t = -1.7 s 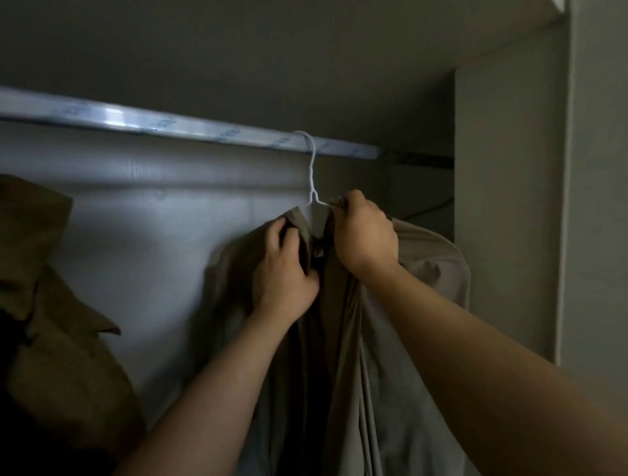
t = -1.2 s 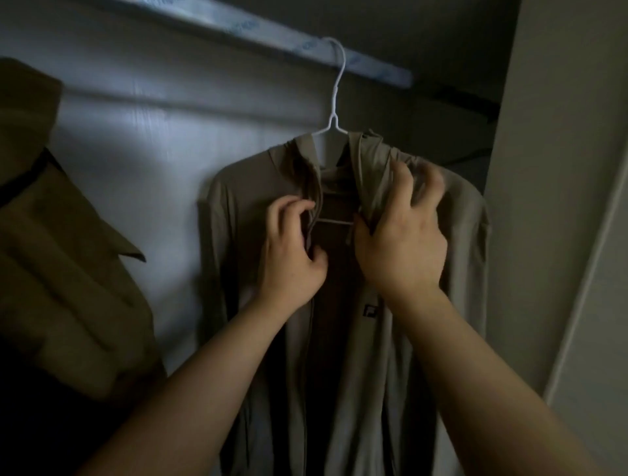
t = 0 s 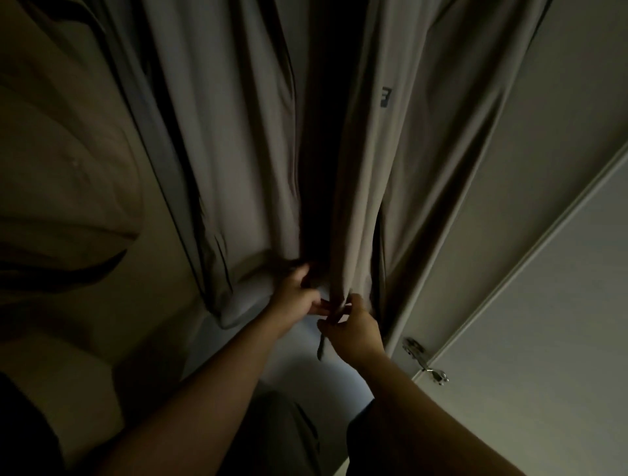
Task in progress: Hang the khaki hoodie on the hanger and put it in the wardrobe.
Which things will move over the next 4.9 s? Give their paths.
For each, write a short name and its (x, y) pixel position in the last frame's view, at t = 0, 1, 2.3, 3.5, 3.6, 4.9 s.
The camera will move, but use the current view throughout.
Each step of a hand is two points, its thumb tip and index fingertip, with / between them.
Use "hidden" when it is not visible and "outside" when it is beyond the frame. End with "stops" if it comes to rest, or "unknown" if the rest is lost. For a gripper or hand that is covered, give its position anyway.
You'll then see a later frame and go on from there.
khaki zip hoodie: (314, 137) (318, 144) (317, 151) (315, 177) (312, 184) (314, 211)
left hand: (316, 297)/(313, 265) (336, 331)/(328, 336) (307, 339)/(312, 324) (289, 361)/(290, 355) (290, 354)/(286, 349) (299, 348)/(292, 354)
right hand: (323, 320)/(337, 298) (327, 355)/(332, 360) (313, 363)/(316, 370) (314, 372)/(313, 369) (315, 369)/(313, 366) (306, 363)/(305, 358)

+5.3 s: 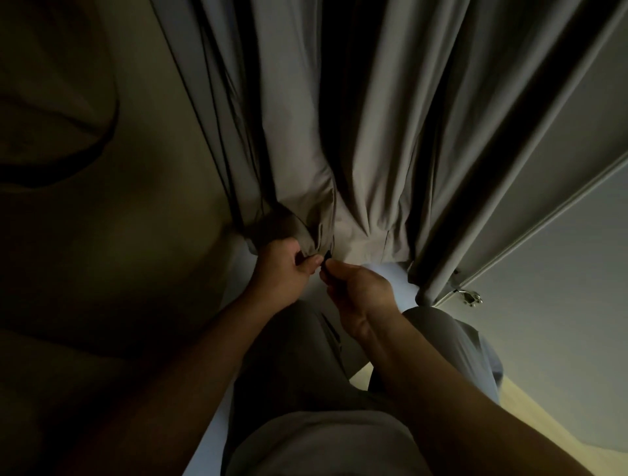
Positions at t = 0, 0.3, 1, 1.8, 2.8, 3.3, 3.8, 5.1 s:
khaki zip hoodie: (343, 98) (337, 90) (339, 80) (344, 74) (346, 78) (339, 79) (340, 51) outside
left hand: (318, 255)/(311, 260) (314, 261)/(305, 271) (310, 249)/(319, 243) (310, 252)/(315, 249) (295, 266)/(287, 269) (290, 284)/(279, 273) (312, 215)/(305, 217) (357, 45)/(327, 66)
right hand: (326, 264)/(327, 264) (326, 262)/(331, 258) (319, 273)/(321, 249) (317, 268)/(316, 262) (309, 260)/(303, 261) (322, 199)/(324, 192) (320, 205)/(315, 202) outside

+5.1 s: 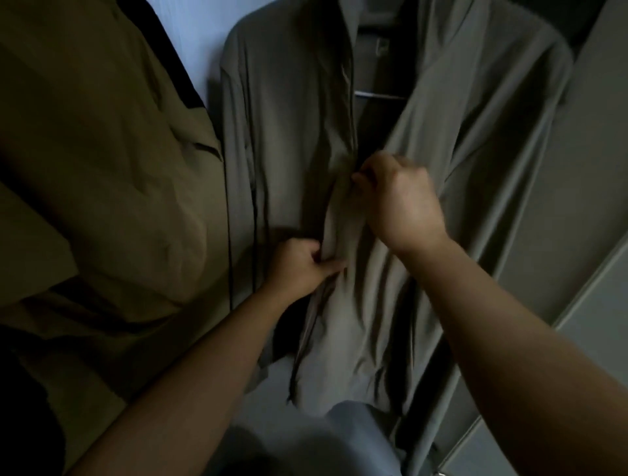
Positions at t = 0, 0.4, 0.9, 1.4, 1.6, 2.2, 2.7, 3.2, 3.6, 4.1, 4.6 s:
khaki zip hoodie: (363, 206) (374, 207) (376, 218) (372, 192) (375, 164) (365, 141) (385, 132) (379, 130) (374, 135) (375, 154) (381, 172)
left hand: (347, 260)/(328, 269) (358, 191)/(332, 209) (355, 160)/(329, 171) outside outside outside outside outside outside outside/(297, 4) outside/(265, 37)
right hand: (360, 171)/(367, 169) (378, 100)/(385, 100) outside/(409, 3) outside outside/(424, 5) outside outside outside outside outside outside/(526, 67)

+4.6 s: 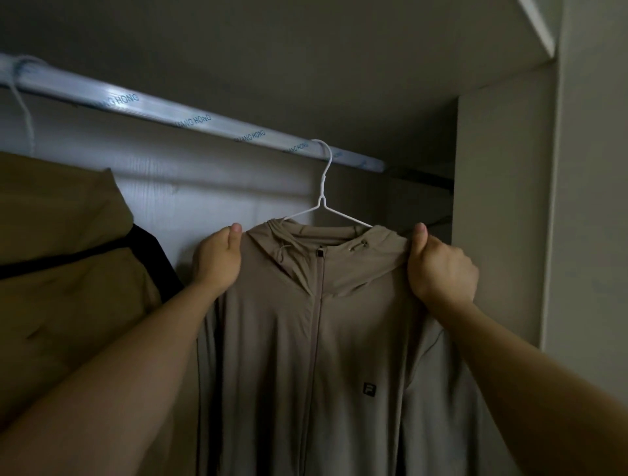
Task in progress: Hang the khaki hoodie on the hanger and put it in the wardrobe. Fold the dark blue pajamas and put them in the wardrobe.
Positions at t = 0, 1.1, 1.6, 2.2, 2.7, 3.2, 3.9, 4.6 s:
khaki zip hoodie: (329, 368) (331, 365) (336, 371) (293, 398) (402, 202) hidden hidden hidden
white wire hanger: (322, 200) (322, 200) (320, 199) (263, 186) (336, 78) hidden hidden hidden
left hand: (234, 223)/(238, 246) (257, 209)/(257, 237) (315, 191)/(316, 207) (261, 183)/(257, 176) (516, 174)/(528, 145) unknown
right hand: (421, 226)/(420, 261) (382, 218)/(391, 253) (358, 223)/(367, 240) (298, 217)/(316, 239) (571, 108)/(550, 164) unknown

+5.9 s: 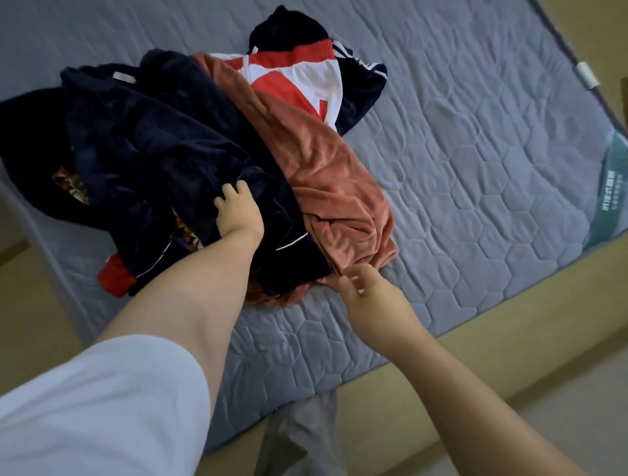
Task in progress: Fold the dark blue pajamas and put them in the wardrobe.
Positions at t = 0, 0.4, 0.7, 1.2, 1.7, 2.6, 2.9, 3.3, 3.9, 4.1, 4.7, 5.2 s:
dark blue pajama top: (182, 162) (181, 173) (163, 223) (180, 454) hidden hidden outside outside outside outside (595, 200) hidden
left hand: (240, 213)/(236, 186) (186, 276)/(198, 264) (59, 420)/(19, 453) unknown
right hand: (343, 274)/(343, 272) (349, 322)/(351, 304) outside/(316, 359) unknown

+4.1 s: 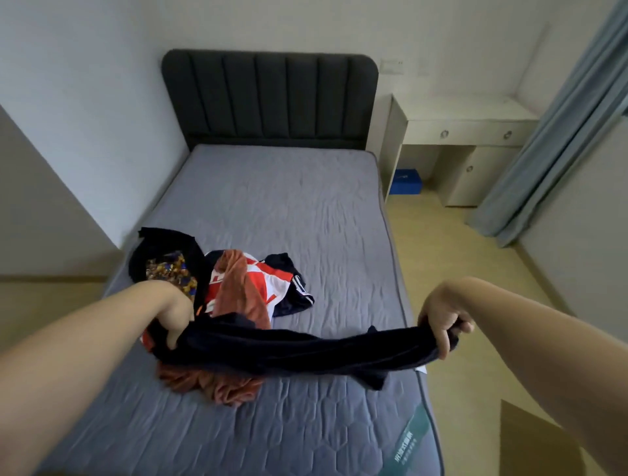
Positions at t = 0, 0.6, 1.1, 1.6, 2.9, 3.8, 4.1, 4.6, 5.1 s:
dark blue pajama top: (299, 351) (296, 376) (309, 112) (315, 245) (327, 375) (324, 357) (324, 357) (327, 348) (328, 351)
left hand: (168, 345)/(178, 337) (210, 303)/(223, 307) (175, 67)/(186, 54) (240, 274)/(244, 274) (252, 471)/(255, 471) (336, 367)/(333, 372) (356, 350)/(355, 349) (382, 324)/(378, 320) (383, 321)/(376, 321)
right hand: (443, 358)/(441, 346) (379, 295)/(386, 291) (442, 95)/(452, 84) (402, 257)/(396, 253) (413, 474)/(409, 469) (386, 348)/(386, 351) (390, 321)/(391, 311) (398, 303)/(392, 301) (393, 304)/(394, 307)

